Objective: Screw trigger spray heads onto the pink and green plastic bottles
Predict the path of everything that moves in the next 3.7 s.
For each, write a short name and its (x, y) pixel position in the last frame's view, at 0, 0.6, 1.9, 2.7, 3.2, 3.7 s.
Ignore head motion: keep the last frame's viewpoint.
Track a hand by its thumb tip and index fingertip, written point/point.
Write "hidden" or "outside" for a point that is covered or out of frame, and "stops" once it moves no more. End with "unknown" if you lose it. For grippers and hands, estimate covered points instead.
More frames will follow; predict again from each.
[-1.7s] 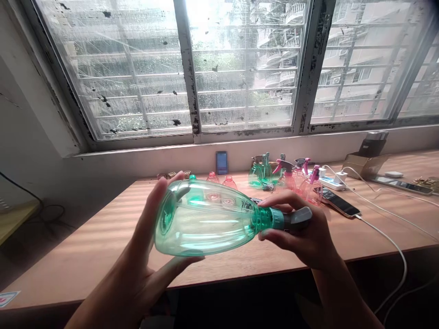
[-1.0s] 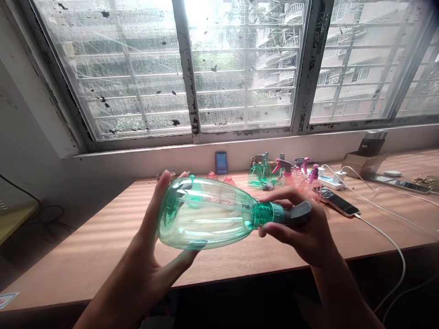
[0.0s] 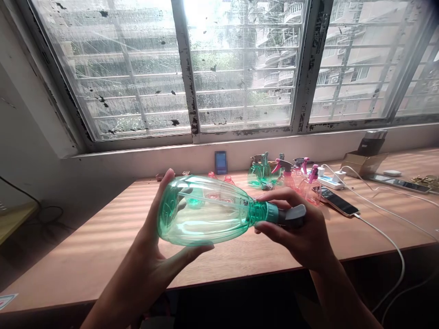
green plastic bottle: (204, 210) (208, 207) (218, 193) (214, 208) (207, 221) (217, 211)
green and grey trigger spray head: (287, 216) (287, 215) (289, 207) (274, 218) (271, 230) (276, 220)
left hand: (206, 240)/(170, 175) (203, 231)/(173, 178) (184, 218)/(179, 200) (193, 254)/(168, 219) (169, 257)/(154, 234) (189, 251)/(164, 207)
right hand: (248, 227)/(258, 207) (249, 223)/(257, 206) (266, 215)/(263, 201) (266, 204)/(255, 215) (262, 202)/(255, 239) (265, 202)/(258, 224)

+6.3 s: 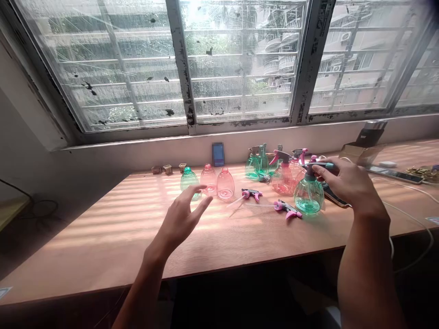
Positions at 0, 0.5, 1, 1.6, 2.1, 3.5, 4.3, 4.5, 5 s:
green plastic bottle: (290, 192) (302, 193) (310, 185) stops
pink plastic bottle: (225, 185) (227, 187) (221, 199) (218, 206) (195, 206) (193, 208) (190, 212) (196, 211) (199, 211)
pink and grey trigger spray head: (289, 210) (289, 210) (288, 209) (273, 209) (286, 170) (265, 197) (285, 211) (280, 209) (280, 209)
left hand: (212, 196)/(209, 190) (240, 180)/(235, 167) (231, 187)/(228, 176) (226, 218)/(215, 198) (206, 227)/(200, 183) (212, 240)/(165, 165) (181, 264)/(156, 163) (196, 239)/(176, 171) (200, 233)/(174, 169)

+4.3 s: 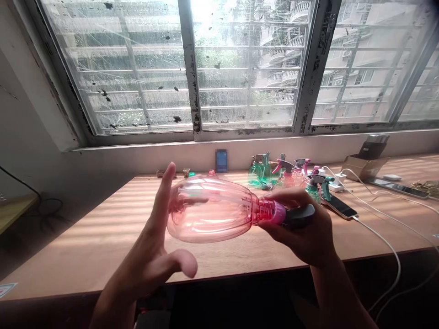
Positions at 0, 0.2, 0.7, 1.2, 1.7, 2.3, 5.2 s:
pink plastic bottle: (213, 210) (212, 211) (213, 212) (211, 208) (210, 203) (211, 196) (190, 238)
pink and grey trigger spray head: (292, 215) (288, 213) (286, 214) (282, 211) (280, 211) (283, 210) (282, 231)
left hand: (194, 261)/(172, 168) (206, 240)/(189, 175) (207, 236)/(189, 174) (207, 237)/(186, 174) (202, 229)/(188, 175) (199, 224)/(175, 171) (163, 244)/(171, 180)
right hand: (253, 225)/(265, 204) (252, 223)/(263, 204) (253, 227)/(261, 206) (249, 224)/(257, 204) (248, 222)/(258, 205) (249, 221)/(261, 204) (241, 248)/(251, 224)

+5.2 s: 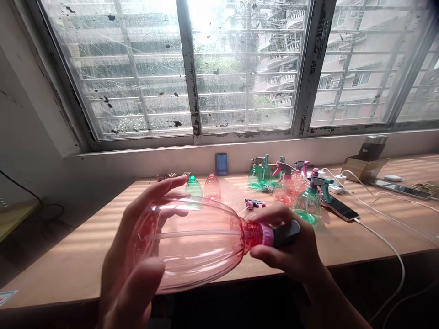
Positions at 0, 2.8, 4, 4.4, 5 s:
pink plastic bottle: (189, 243) (188, 247) hidden (198, 244) (201, 230)
pink and grey trigger spray head: (280, 235) (285, 238) (285, 226) (289, 237) (289, 231)
left hand: (162, 248)/(171, 186) (149, 218)/(159, 175) unknown
right hand: (241, 252)/(250, 228) (242, 257)/(253, 226) (256, 254)/(259, 227) (246, 258)/(256, 227) (246, 244)/(256, 221)

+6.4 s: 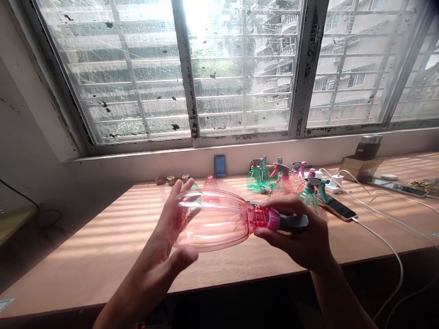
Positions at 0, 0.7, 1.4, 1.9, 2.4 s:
pink plastic bottle: (211, 219) (213, 213) hidden hidden (202, 237)
pink and grey trigger spray head: (286, 221) (293, 218) (298, 229) (295, 228) (295, 250)
left hand: (193, 237)/(183, 181) (198, 245)/(180, 185) unknown
right hand: (249, 228)/(260, 211) (254, 226)/(265, 211) (255, 243)/(266, 220) (256, 249)/(263, 224) (245, 257)/(257, 229)

